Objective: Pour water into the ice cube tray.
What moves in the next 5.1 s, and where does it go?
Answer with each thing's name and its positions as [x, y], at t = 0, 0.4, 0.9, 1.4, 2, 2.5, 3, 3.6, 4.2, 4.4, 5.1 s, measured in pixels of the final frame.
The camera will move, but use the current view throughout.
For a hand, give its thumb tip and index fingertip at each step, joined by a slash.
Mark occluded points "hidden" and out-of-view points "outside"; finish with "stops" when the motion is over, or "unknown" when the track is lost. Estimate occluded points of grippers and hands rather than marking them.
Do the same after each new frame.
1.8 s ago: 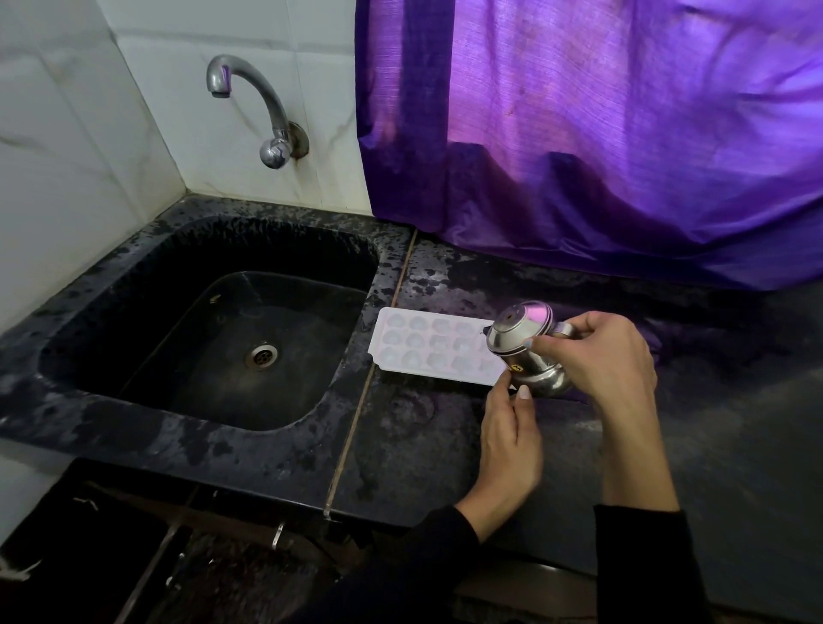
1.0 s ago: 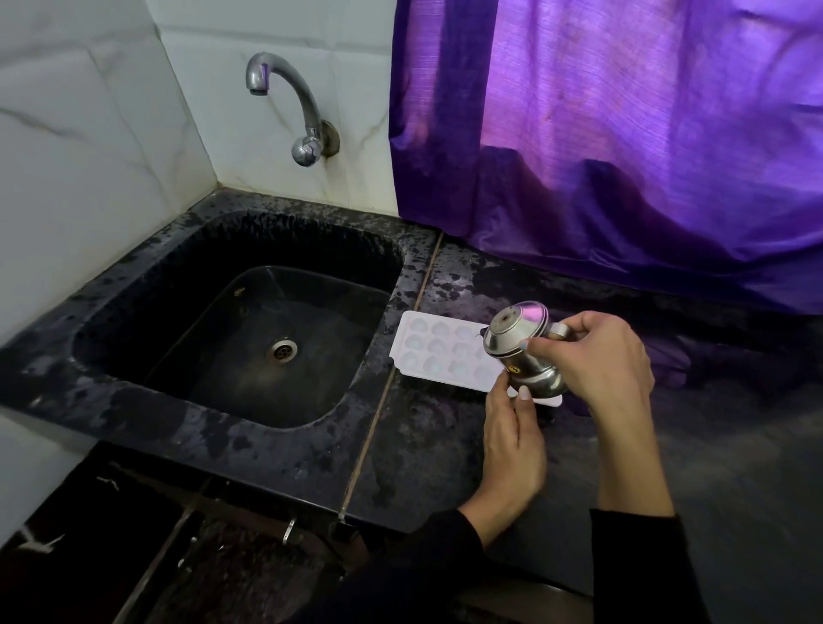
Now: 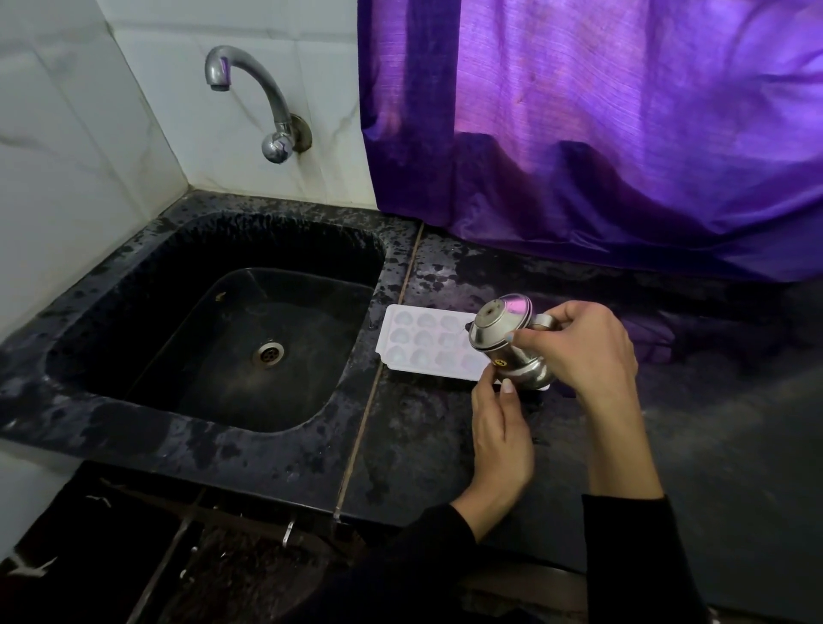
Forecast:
small lidded steel jug: [509, 340] [500, 328] [469, 330] [467, 334] [468, 332] [444, 323] [435, 324] [435, 326] [428, 312] [429, 307] [457, 245]
left hand: [506, 381]/[496, 357] [487, 372]/[483, 349] [470, 375]/[467, 355] [468, 377]/[466, 356] [462, 375]/[462, 353] [444, 367]/[445, 347] [439, 368]/[441, 348] [438, 372]/[438, 351] [385, 304]/[389, 296] [383, 281]/[396, 281] [425, 215]/[429, 226]
right hand: [509, 328]/[535, 333] [497, 320]/[528, 325] [472, 323]/[495, 322] [469, 324]/[493, 323] [465, 323]/[496, 327] [440, 314]/[470, 316] [435, 316]/[458, 315] [434, 318]/[457, 318] [459, 288]/[466, 307] [462, 292]/[469, 307] [481, 239]/[485, 245]

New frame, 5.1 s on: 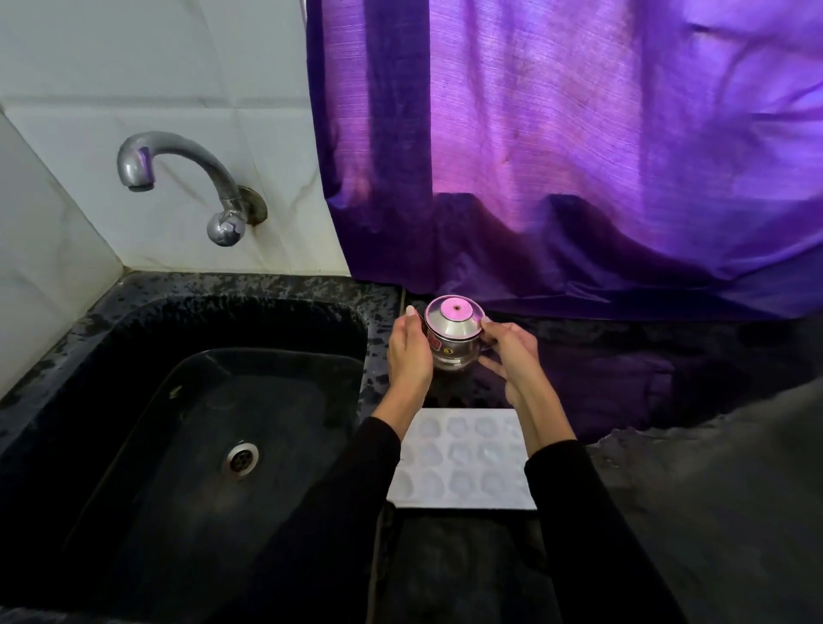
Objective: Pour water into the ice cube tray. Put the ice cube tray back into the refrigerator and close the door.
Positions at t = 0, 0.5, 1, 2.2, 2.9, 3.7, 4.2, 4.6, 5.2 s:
white ice cube tray: [478, 458] [478, 458] [480, 459] [254, 592] outside hidden hidden hidden hidden
left hand: [414, 305]/[417, 309] [420, 297]/[423, 301] [378, 388]/[366, 390] outside unknown
right hand: [481, 321]/[488, 331] [479, 311]/[487, 320] [580, 386]/[581, 403] [381, 473]/[375, 473] outside unknown

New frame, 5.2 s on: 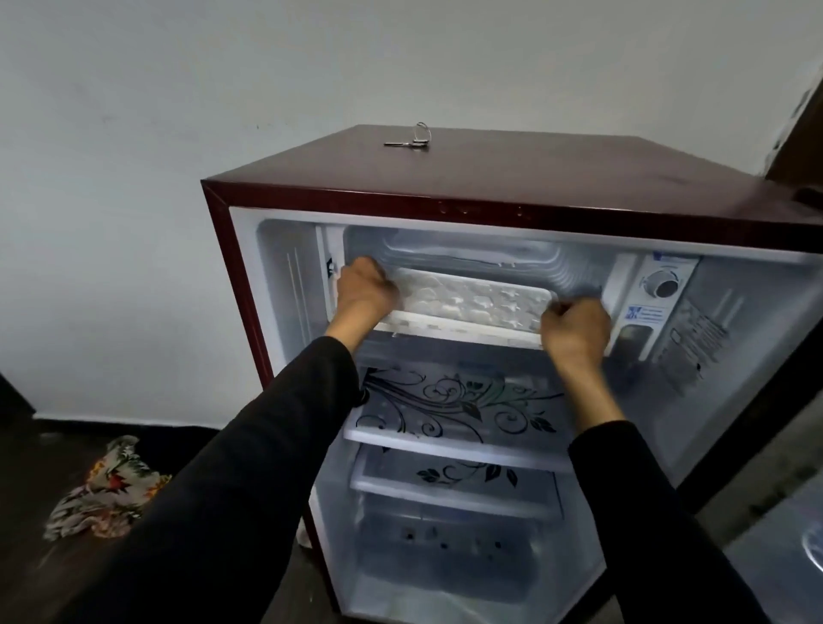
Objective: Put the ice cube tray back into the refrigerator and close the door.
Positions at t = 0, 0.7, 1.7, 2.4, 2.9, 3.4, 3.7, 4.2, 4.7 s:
white ice cube tray: [463, 306] [461, 283] stops
maroon refrigerator door: [782, 547] [782, 547] [782, 547] [782, 547] [782, 547] outside outside [700, 575] [586, 527]
left hand: [386, 279]/[383, 279] [417, 267]/[389, 263] [526, 521]/[489, 455] unknown
right hand: [560, 305]/[553, 320] [538, 277]/[538, 287] [644, 546]/[647, 501] unknown

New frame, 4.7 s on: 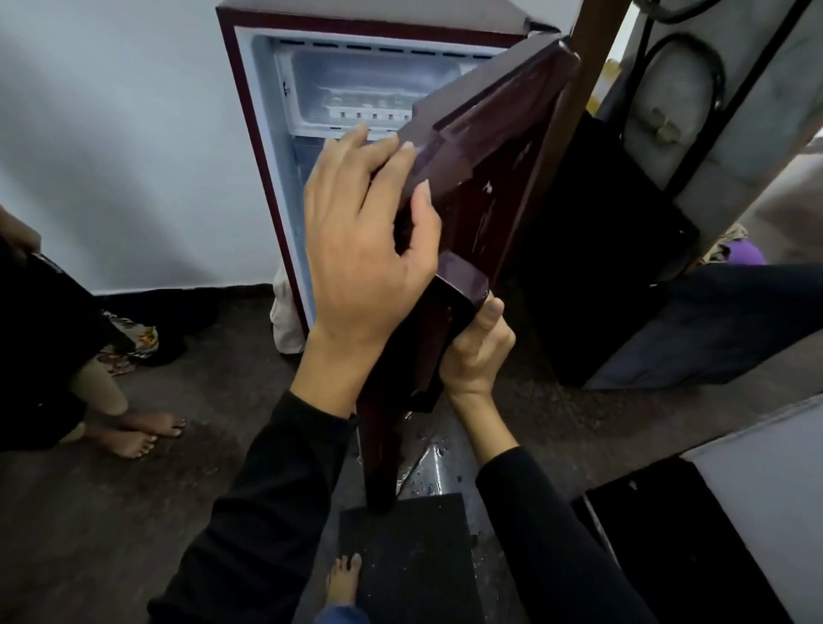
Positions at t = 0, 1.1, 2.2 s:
maroon refrigerator door: [457, 244] [424, 205] [431, 193]
left hand: [411, 181]/[403, 151] [242, 64]/[236, 35] [247, 40]/[242, 20]
right hand: [505, 301]/[454, 316] [257, 164]/[279, 201] [265, 140]/[270, 162]

